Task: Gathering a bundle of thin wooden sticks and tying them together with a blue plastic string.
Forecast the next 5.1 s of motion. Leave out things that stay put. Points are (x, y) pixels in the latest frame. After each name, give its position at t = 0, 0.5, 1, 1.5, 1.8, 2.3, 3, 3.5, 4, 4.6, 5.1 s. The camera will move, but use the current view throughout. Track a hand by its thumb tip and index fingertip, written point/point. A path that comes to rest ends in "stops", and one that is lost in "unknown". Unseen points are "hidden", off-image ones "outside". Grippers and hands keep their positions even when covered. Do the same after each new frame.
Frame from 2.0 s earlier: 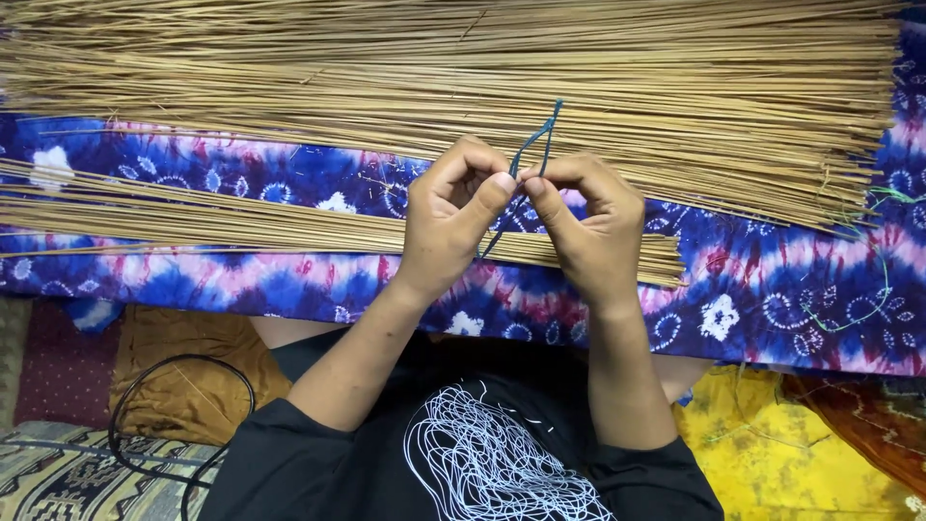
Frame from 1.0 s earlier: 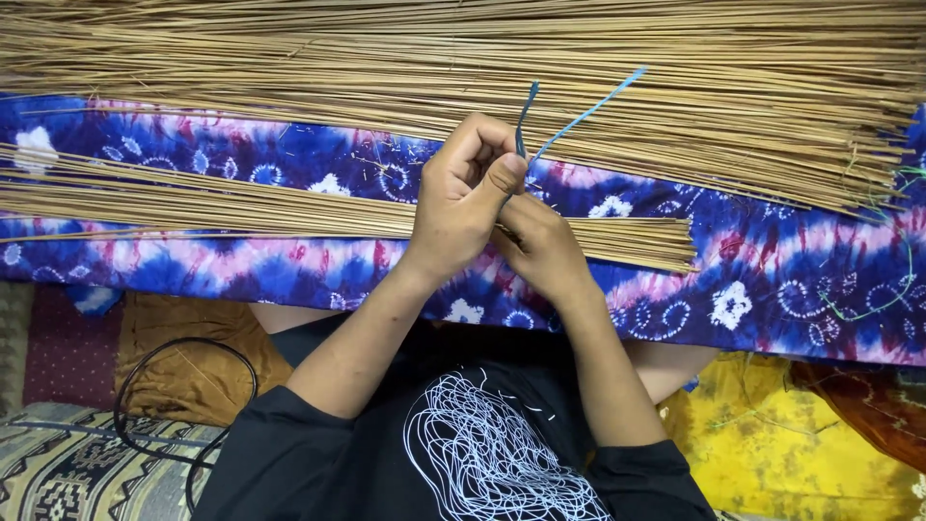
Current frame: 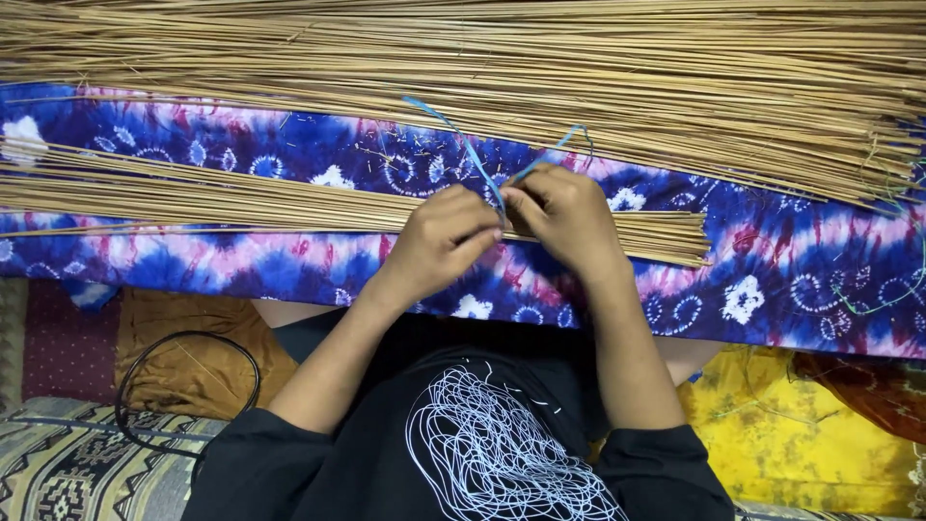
small bundle of thin wooden sticks: (350, 210) (353, 208) (358, 208) (366, 206) (368, 206) (367, 206) (366, 205) (363, 204) (358, 213) (341, 214) (354, 218)
blue plastic string: (501, 205) (504, 209) (501, 220) (503, 218) (508, 218) (508, 218) (499, 215) (497, 217) (493, 223) (492, 224) (505, 221)
left hand: (501, 231)/(506, 231) (500, 239)/(492, 230) (522, 246)/(513, 197) (501, 238)/(494, 201) (503, 232)/(492, 208) (503, 220)/(488, 210) (477, 225)/(483, 198) (479, 227)/(475, 213) (476, 241)/(473, 223) (483, 245)/(486, 216) (511, 184)/(520, 163)
right hand: (508, 194)/(516, 197) (504, 197)/(508, 195) (529, 249)/(520, 217) (521, 232)/(518, 200) (522, 235)/(528, 210) (518, 234)/(530, 209) (539, 238)/(515, 192) (537, 221)/(511, 200) (519, 231)/(500, 201) (520, 221)/(510, 205) (508, 231)/(500, 222)

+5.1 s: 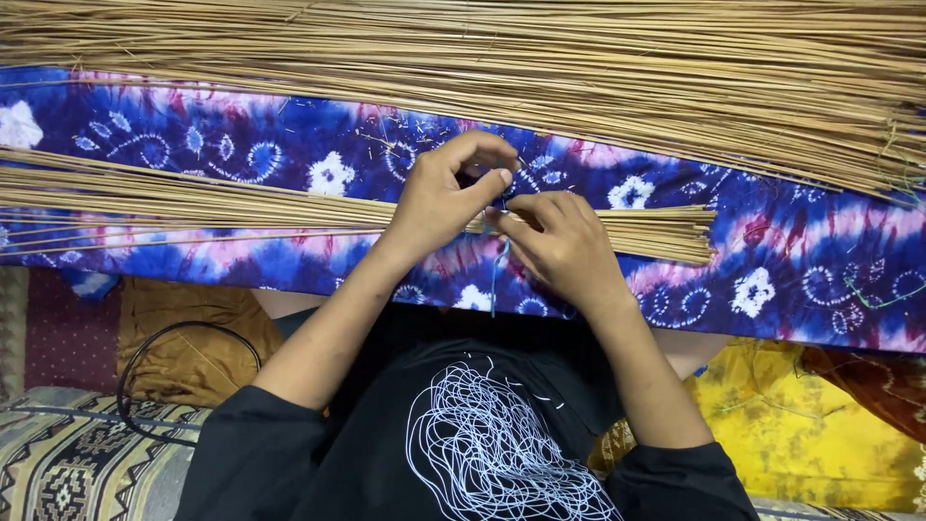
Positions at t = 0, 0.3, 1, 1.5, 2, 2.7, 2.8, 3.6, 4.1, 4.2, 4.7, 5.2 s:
small bundle of thin wooden sticks: (350, 216) (349, 215) (351, 211) (354, 204) (360, 206) (362, 210) (361, 213) (358, 210) (357, 203) (357, 201) (344, 195) (343, 197)
blue plastic string: (503, 217) (498, 210) (523, 202) (521, 177) (496, 148) (510, 147) (519, 141) (501, 207) (475, 184) (473, 185) (471, 199) (454, 203)
left hand: (509, 180)/(518, 158) (506, 176)/(495, 85) (515, 210)/(521, 189) (520, 188)/(522, 213) (487, 141)/(493, 180) (510, 132)/(519, 167) (522, 133)/(530, 170) (492, 206)/(476, 211) (473, 187)/(456, 199) (472, 186)/(457, 198) (457, 182)/(436, 200) (429, 188)/(426, 208)
right hand: (507, 227)/(498, 218) (511, 228)/(506, 218) (532, 177)/(523, 177) (523, 224)/(529, 200) (520, 218)/(520, 196) (484, 234)/(500, 210) (488, 220)/(506, 217) (610, 213)/(619, 179) (626, 264)/(651, 230) (624, 267)/(652, 235) (672, 219)/(662, 211) (762, 221)/(677, 151)

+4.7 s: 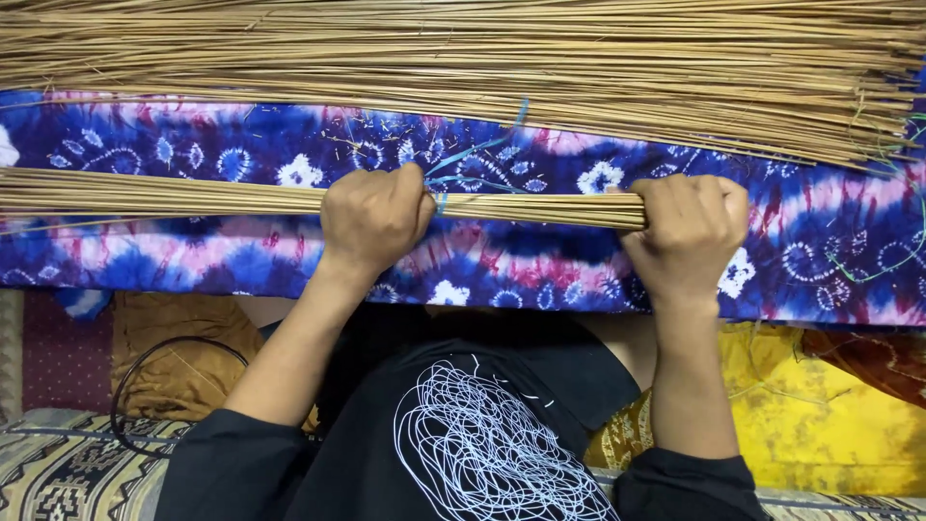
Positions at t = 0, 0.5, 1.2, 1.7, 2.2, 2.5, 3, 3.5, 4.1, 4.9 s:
small bundle of thin wooden sticks: (311, 201) (309, 204) (322, 197) (332, 208) (320, 205) (301, 201) (304, 209) (302, 206) (309, 203) (329, 196)
blue plastic string: (440, 197) (425, 201) (440, 207) (450, 208) (451, 206) (448, 204) (421, 218) (430, 209) (449, 196) (458, 192)
left hand: (423, 181)/(405, 200) (398, 188)/(397, 208) (436, 196)/(428, 197) (427, 164)/(440, 187) (437, 174)/(410, 180) (411, 179)/(388, 193) (410, 194)/(384, 214) (418, 195)/(391, 205) (427, 186)/(409, 194) (446, 169)/(445, 179)
right hand: (646, 202)/(635, 195) (728, 198)/(644, 133) (706, 195)/(696, 164) (703, 193)/(683, 234) (709, 198)/(688, 237) (715, 199)/(690, 230) (709, 189)/(618, 154) (727, 211)/(683, 161) (736, 182)/(699, 228) (738, 178)/(707, 225)

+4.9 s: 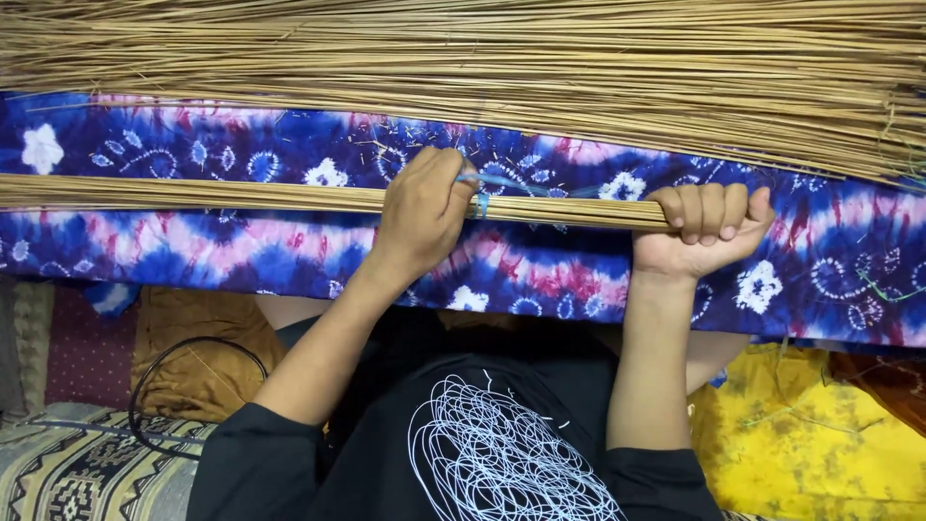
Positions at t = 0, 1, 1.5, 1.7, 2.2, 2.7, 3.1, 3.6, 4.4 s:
small bundle of thin wooden sticks: (354, 200) (336, 200) (346, 199) (350, 201) (355, 197) (368, 201) (368, 200) (361, 184) (356, 188)
blue plastic string: (479, 200) (475, 202) (472, 208) (474, 209) (479, 208) (497, 212) (493, 213) (478, 209) (483, 210)
left hand: (468, 176)/(466, 186) (473, 233)/(448, 191) (471, 201)/(443, 209) (466, 198)/(444, 211) (477, 203)/(458, 205) (486, 207)/(472, 215) (484, 195)/(464, 214) (463, 196)/(449, 208) (487, 208)/(457, 211)
right hand: (766, 192)/(732, 239) (769, 194)/(735, 243) (765, 191)/(746, 195) (771, 191)/(759, 183) (767, 189)/(745, 210) (769, 192)/(741, 224) (844, 181)/(743, 114) (645, 219)/(614, 210) (613, 225)/(636, 231)

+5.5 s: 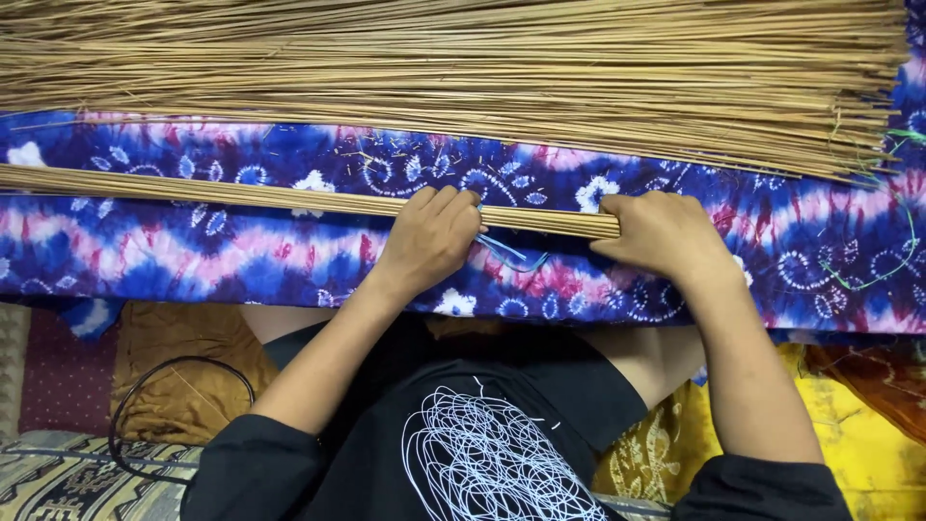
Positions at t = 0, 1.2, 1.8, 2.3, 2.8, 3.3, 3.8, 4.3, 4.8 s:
small bundle of thin wooden sticks: (344, 204) (361, 211) (381, 207) (372, 204) (354, 214) (352, 202) (350, 205) (349, 215) (339, 211)
blue plastic string: (483, 236) (491, 243) (490, 251) (490, 250) (478, 245) (505, 165) (526, 173) (476, 149) (468, 149)
left hand: (478, 212)/(472, 224) (480, 217)/(469, 228) (476, 213)/(465, 234) (476, 211)/(466, 233) (485, 233)/(467, 234) (496, 177)/(482, 203) (515, 179)/(510, 211) (487, 151)/(462, 180) (480, 153)/(457, 185)
right hand: (596, 246)/(614, 228) (606, 251)/(610, 221) (718, 209)/(635, 173) (598, 272)/(629, 260) (564, 260)/(590, 234) (564, 248)/(598, 233) (575, 232)/(603, 231) (560, 254)/(592, 215) (470, 237)/(496, 228)

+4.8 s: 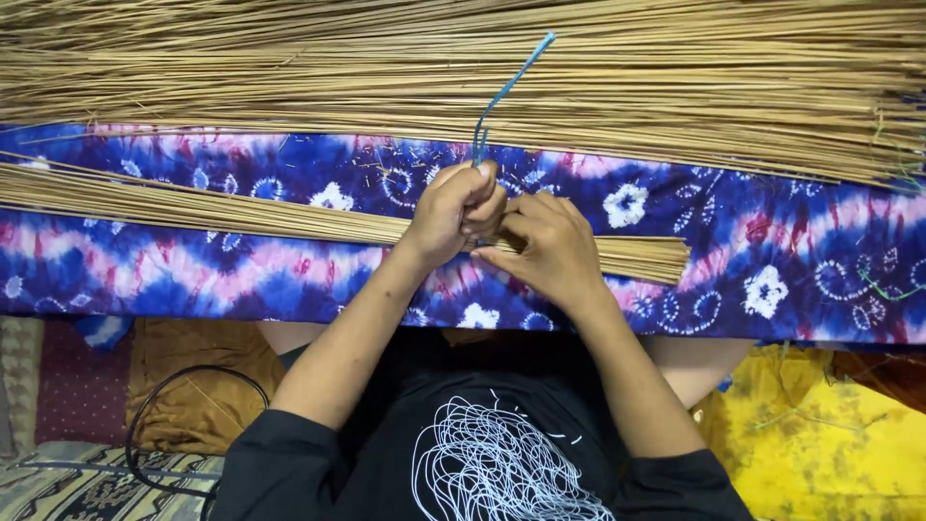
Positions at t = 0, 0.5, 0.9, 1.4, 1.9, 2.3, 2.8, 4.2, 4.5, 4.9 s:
small bundle of thin wooden sticks: (344, 226) (345, 220) (346, 228) (351, 226) (352, 224) (356, 219) (361, 224) (365, 232) (363, 230) (359, 225)
blue plastic string: (477, 162) (477, 197) (485, 207) (490, 225) (494, 222) (501, 215) (499, 221) (496, 232) stops
left hand: (491, 167)/(466, 200) (492, 170)/(474, 207) (505, 176)/(488, 211) (467, 155)/(504, 137) (488, 242)/(475, 241) (490, 249)/(488, 249) (495, 243)/(491, 249) (501, 232)/(501, 231) (495, 226)/(504, 230) (484, 208)/(485, 217)
right hand: (479, 251)/(506, 241) (483, 241)/(488, 227) (493, 243)/(488, 234) (495, 237)/(503, 238) (493, 233)/(503, 234) (501, 227)/(506, 225) (505, 229)/(512, 227) (510, 227)/(504, 219) (523, 250)/(514, 237) (517, 237)/(508, 227)

